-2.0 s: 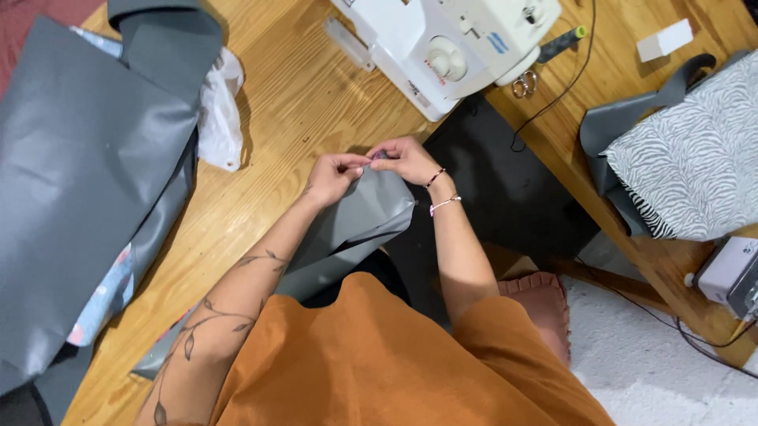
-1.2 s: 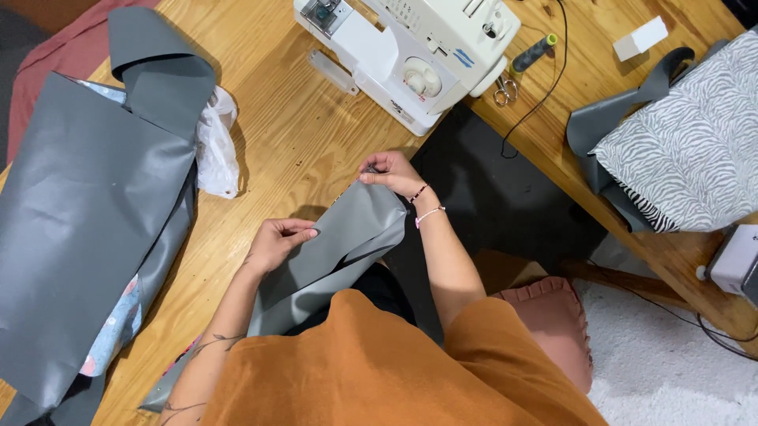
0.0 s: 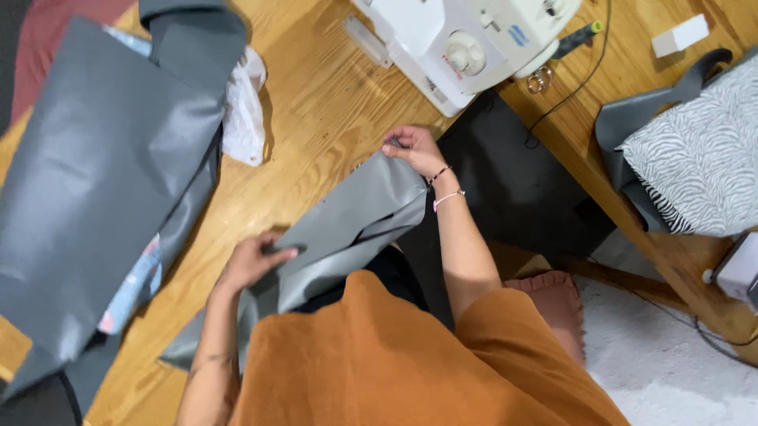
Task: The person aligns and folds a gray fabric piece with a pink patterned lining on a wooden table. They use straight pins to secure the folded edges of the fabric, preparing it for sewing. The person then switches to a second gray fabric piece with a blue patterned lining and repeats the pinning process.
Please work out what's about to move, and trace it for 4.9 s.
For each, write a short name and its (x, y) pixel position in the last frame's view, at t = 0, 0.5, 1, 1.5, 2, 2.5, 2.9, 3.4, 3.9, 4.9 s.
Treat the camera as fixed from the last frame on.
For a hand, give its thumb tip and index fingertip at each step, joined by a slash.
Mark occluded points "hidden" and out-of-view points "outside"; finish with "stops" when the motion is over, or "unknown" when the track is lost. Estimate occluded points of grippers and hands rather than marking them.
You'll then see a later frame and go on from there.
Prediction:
gray fabric piece with pink patterned lining: (315, 246) (321, 261) (415, 275) (458, 300) (487, 314) (522, 289) (521, 287) (497, 304) (438, 310) outside
left hand: (299, 253)/(290, 243) (270, 299)/(266, 292) (380, 303)/(376, 296) (490, 275)/(483, 279) (506, 275)/(503, 274) (530, 300)/(525, 302) (522, 304)/(528, 301) (470, 302)/(480, 301) (410, 305)/(384, 294) outside
right hand: (381, 149)/(383, 137) (402, 166)/(404, 160) (519, 217)/(524, 209) (517, 265)/(515, 263) (484, 288)/(478, 279) (544, 231)/(545, 225) (556, 235)/(557, 235) (504, 241)/(489, 239) (456, 281)/(453, 276) outside

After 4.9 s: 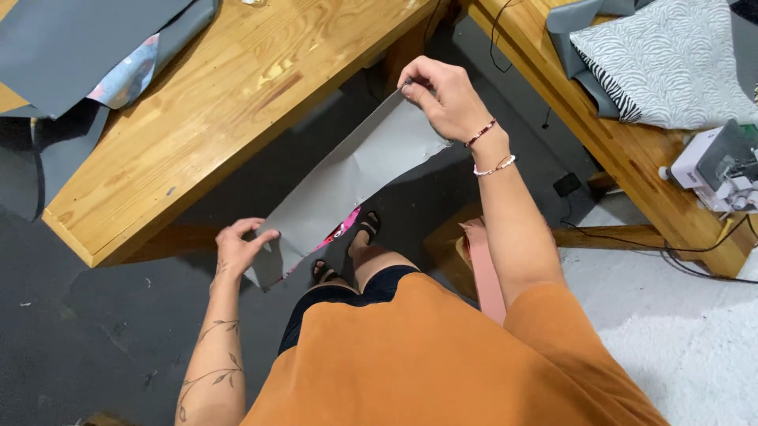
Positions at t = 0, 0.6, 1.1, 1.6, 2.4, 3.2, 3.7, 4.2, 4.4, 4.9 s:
gray fabric piece with pink patterned lining: (346, 183) (377, 168) (391, 168) (366, 172) (326, 113) (263, 70) (261, 82) (267, 78) (277, 121) (279, 124)
left hand: (277, 232)/(265, 231) (291, 246)/(279, 246) (278, 240)/(272, 232) (202, 221)/(203, 216) (164, 211)/(170, 216) (95, 135)/(106, 144) (122, 136)/(129, 144) (126, 143)/(131, 154) (126, 145)/(133, 155) (129, 147)/(137, 158)
right hand: (408, 85)/(403, 91) (469, 57)/(468, 62) (515, 66)/(516, 47) (499, 80)/(497, 84) outside outside outside outside outside outside

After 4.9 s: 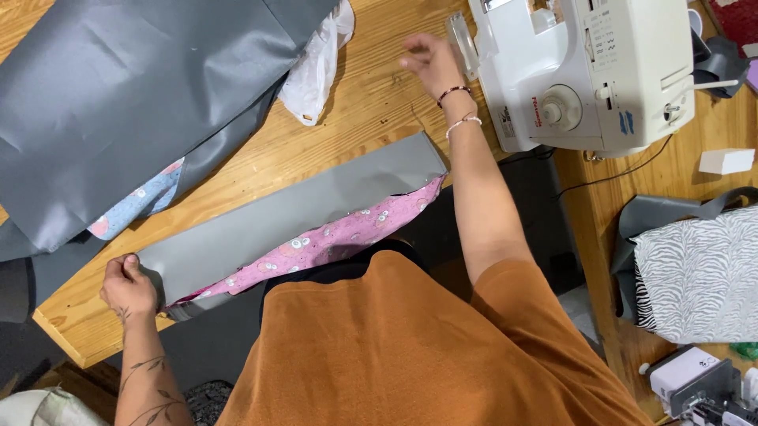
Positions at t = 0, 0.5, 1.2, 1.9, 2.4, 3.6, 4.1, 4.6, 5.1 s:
gray fabric piece with pink patterned lining: (296, 221) (300, 221) (293, 217) (288, 220) (289, 219) (278, 221) stops
left hand: (125, 256)/(132, 260) (137, 254)/(139, 271) (136, 251)/(139, 264) (131, 250)/(132, 265) (133, 254)/(132, 267) (391, 186)/(402, 158) (381, 202)/(383, 168) (399, 181)/(402, 148) (391, 167)/(408, 146)
right hand: (400, 62)/(401, 47) (415, 142)/(443, 144) (409, 139)/(430, 139) (398, 162)/(419, 137) (386, 173)/(416, 136) (389, 185)/(418, 131) (387, 183)/(419, 130) (396, 181)/(421, 130) (438, 120)/(446, 105)

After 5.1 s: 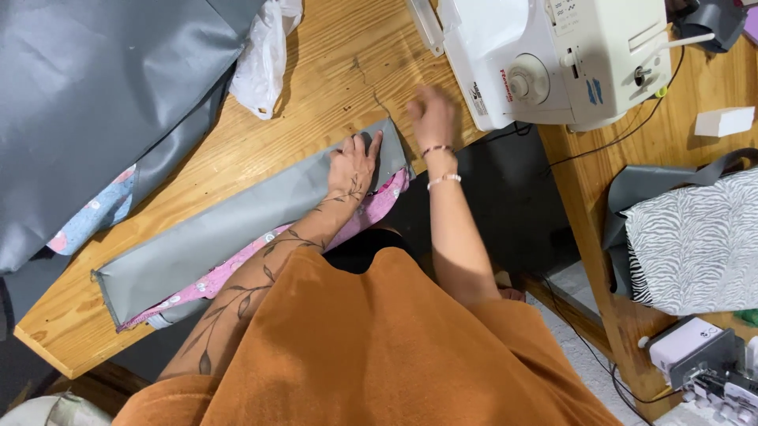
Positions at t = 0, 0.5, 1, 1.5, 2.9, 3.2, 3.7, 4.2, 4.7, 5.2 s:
left hand: (364, 159)/(379, 135) (360, 158)/(378, 131) (363, 159)/(377, 141) (368, 150)/(381, 134) (368, 136)/(371, 129) (370, 133)/(374, 126) (370, 129)/(377, 124) (370, 129)/(377, 127) (369, 128)/(376, 126) (369, 129)/(374, 119)
right hand: (407, 105)/(414, 89) (437, 82)/(432, 84) (375, 125)/(374, 119) (390, 126)/(389, 122) (387, 131)/(385, 125) (382, 124)/(386, 124) (386, 121)/(387, 123) (386, 125)/(395, 113) (377, 133)/(389, 124) (380, 121)/(387, 111)

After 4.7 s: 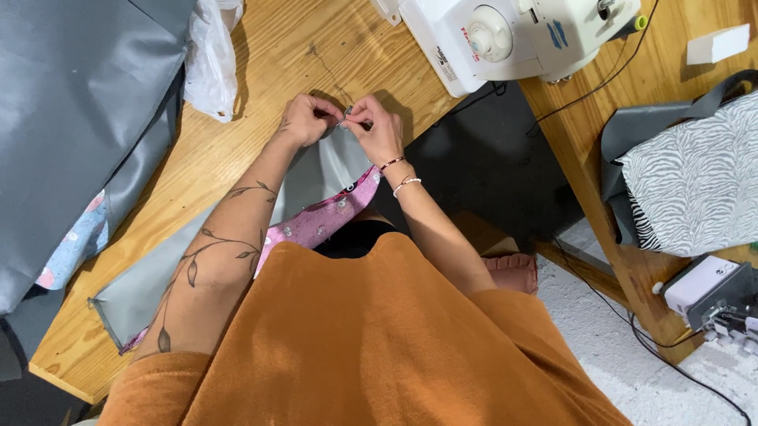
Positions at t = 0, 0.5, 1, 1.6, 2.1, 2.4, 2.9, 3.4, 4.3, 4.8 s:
gray fabric piece with pink patterned lining: (237, 233) (235, 232) (250, 231) (253, 232) (249, 232) (248, 236) stops
left hand: (335, 119)/(342, 116) (335, 121)/(339, 109) (277, 164)/(278, 155) (276, 168)/(275, 156) (278, 172)/(275, 160) (278, 171)/(275, 160) (272, 169)/(274, 162) (265, 179)/(265, 172) stops
right hand: (342, 123)/(352, 112) (345, 109)/(350, 98) (351, 106)/(354, 98) (319, 162)/(316, 120) (317, 188)/(342, 124) (316, 189)/(340, 121) (313, 184)/(338, 121) (310, 190)/(337, 121) stops

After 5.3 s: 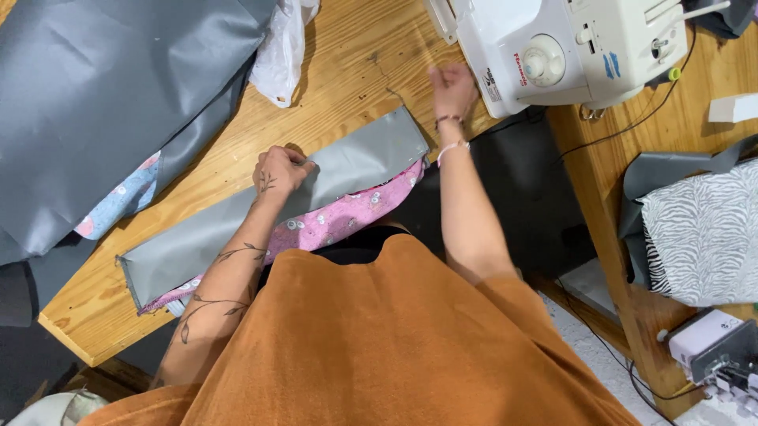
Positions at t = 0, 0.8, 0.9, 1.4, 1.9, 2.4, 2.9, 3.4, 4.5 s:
small clear plastic pin box: (442, 19) (442, 19) (442, 19) (442, 19) (442, 19) (442, 19) (442, 19) (442, 19) (360, 74)
straight pin: hidden (318, 146) (310, 159) (317, 157) (316, 158) (318, 157) (317, 156) (313, 164) hidden
left hand: (313, 165)/(307, 164) (310, 165)/(306, 164) (310, 165)/(308, 164) (309, 167)/(307, 163) (309, 167)/(309, 164) (303, 165)/(310, 157) (308, 164)/(315, 160) (308, 165)/(315, 162) (340, 119)/(315, 68)
right hand: (429, 67)/(441, 70) (318, 144)/(319, 137) (316, 151)/(317, 146) (323, 152)/(325, 150) (321, 155)/(323, 152) (324, 155)/(325, 153) (323, 156)/(325, 152) (314, 163)/(319, 156) (372, 85)/(384, 58)

